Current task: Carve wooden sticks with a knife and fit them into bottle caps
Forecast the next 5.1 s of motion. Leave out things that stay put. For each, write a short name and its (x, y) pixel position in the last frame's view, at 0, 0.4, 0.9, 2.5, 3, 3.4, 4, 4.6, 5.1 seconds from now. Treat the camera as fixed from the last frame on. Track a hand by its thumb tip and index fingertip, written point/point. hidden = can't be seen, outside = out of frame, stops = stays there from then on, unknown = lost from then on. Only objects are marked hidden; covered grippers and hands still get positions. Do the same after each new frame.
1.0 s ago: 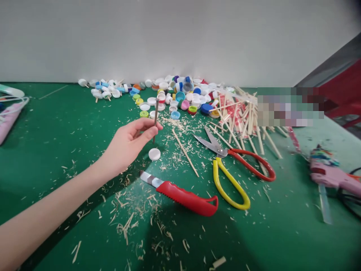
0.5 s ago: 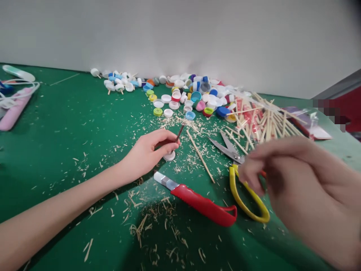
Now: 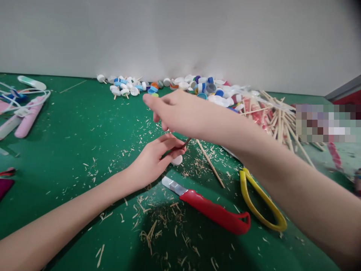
white bottle cap: (177, 160) (177, 160) (177, 159) (179, 158) (169, 155) (160, 152) (145, 146) (161, 159) (169, 164)
wooden stick: (210, 163) (210, 163) (210, 163) (210, 163) (210, 163) (210, 163) (210, 163) (210, 161) (234, 163)
left hand: (179, 148)/(184, 151) (179, 150)/(185, 153) (178, 149)/(183, 153) (179, 153)/(181, 153) (182, 163)/(180, 167) (171, 152)/(161, 163) (157, 149)/(155, 144) (171, 166)/(164, 150) (176, 172)/(173, 153)
right hand: (142, 95)/(159, 123) (133, 108)/(156, 130) (133, 106)/(152, 130) unknown

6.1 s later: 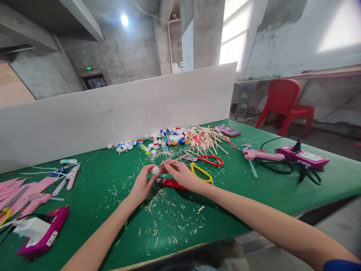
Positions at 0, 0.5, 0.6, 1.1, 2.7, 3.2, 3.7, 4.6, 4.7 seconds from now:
white bottle cap: (156, 171) (155, 172) (155, 173) (154, 170) (154, 166) (149, 166) (148, 166) (142, 161) (142, 161)
wooden stick: (170, 163) (172, 163) (172, 164) (165, 159) (162, 156) (156, 158) (157, 160) (147, 149) (146, 148)
scissors with red and yellow handles: (199, 162) (199, 162) (199, 162) (199, 162) (199, 162) (197, 164) (194, 160) (174, 164) (173, 166)
left hand: (157, 173)/(155, 167) (157, 175)/(155, 167) (157, 176)/(156, 167) (156, 173)/(154, 164) (156, 170)/(153, 162) (152, 169)/(149, 163) (151, 169)/(148, 162) unknown
right hand: (161, 166)/(158, 165) (158, 168)/(156, 165) (158, 168)/(156, 165) (163, 158)/(161, 156) (166, 165)/(167, 159) (196, 166)/(199, 161) (193, 164)/(196, 159) (169, 170)/(170, 167) (169, 173)/(169, 170)

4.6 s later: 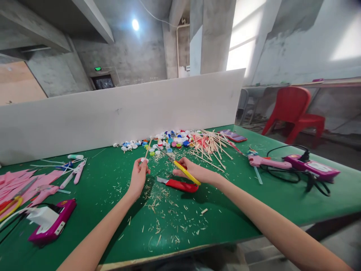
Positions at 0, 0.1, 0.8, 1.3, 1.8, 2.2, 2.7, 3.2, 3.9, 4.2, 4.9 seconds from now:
white bottle cap: (147, 161) (147, 160) (152, 162) (153, 163) (153, 163) (156, 164) (156, 162) (157, 163) hidden hidden hidden
wooden stick: (152, 150) (151, 148) (159, 154) (160, 155) (161, 155) (162, 155) (162, 154) (164, 154) (164, 154) (163, 154) (161, 158)
scissors with red and yellow handles: (178, 166) (178, 168) (176, 172) (178, 173) (178, 171) (180, 172) (177, 172) (178, 172) (180, 166) (179, 166) (176, 168)
right hand: (174, 172)/(174, 169) (173, 174)/(174, 171) (171, 179)/(172, 174) (171, 176)/(175, 174) (172, 176)/(175, 176) (170, 176)/(174, 176) (167, 177)/(169, 175) (167, 175)/(171, 172) (174, 170)/(177, 161) (173, 170)/(176, 161) unknown

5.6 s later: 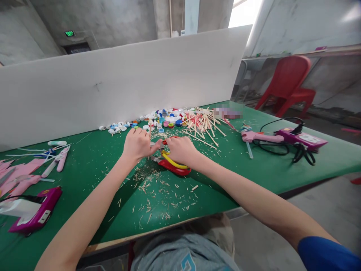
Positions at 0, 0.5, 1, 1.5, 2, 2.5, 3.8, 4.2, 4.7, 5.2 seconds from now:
white bottle cap: hidden hidden hidden (150, 137) (152, 127) (153, 126) hidden (152, 125) (151, 127) (151, 128)
wooden stick: (150, 135) (150, 144) (151, 145) (155, 133) hidden hidden hidden hidden hidden hidden
scissors with red and yellow handles: (165, 151) (165, 152) (169, 149) (172, 146) (177, 140) (176, 139) (176, 141) stops
left hand: (161, 140)/(149, 141) (160, 140)/(150, 145) (160, 142)/(151, 142) (157, 138)/(149, 131) (163, 132)/(155, 132) (161, 129)/(158, 133) unknown

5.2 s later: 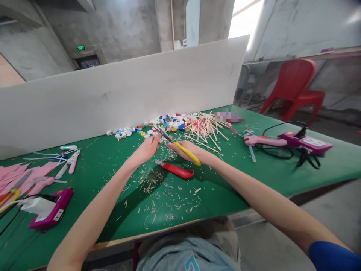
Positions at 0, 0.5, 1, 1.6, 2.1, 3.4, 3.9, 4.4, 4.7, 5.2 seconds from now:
white bottle cap: (155, 133) (155, 134) (159, 141) (159, 141) (155, 135) (151, 139) (159, 149) hidden hidden hidden
scissors with red and yellow handles: (179, 146) (178, 147) (176, 147) (177, 147) (175, 147) (191, 144) (197, 144) stops
left hand: (162, 133)/(161, 145) (164, 135)/(161, 143) (159, 130)/(156, 146) (159, 131)/(160, 148) (161, 136)/(160, 142) (155, 139)/(156, 139) (163, 150)/(162, 150) (165, 156)/(163, 149) stops
right hand: (168, 152)/(171, 150) (169, 152)/(172, 150) (167, 153)/(170, 151) (168, 152)/(172, 151) (167, 152)/(170, 151) (189, 142)/(191, 136) (171, 149)/(170, 140) (170, 156)/(171, 149) (170, 158)/(172, 150) (169, 160)/(172, 152)

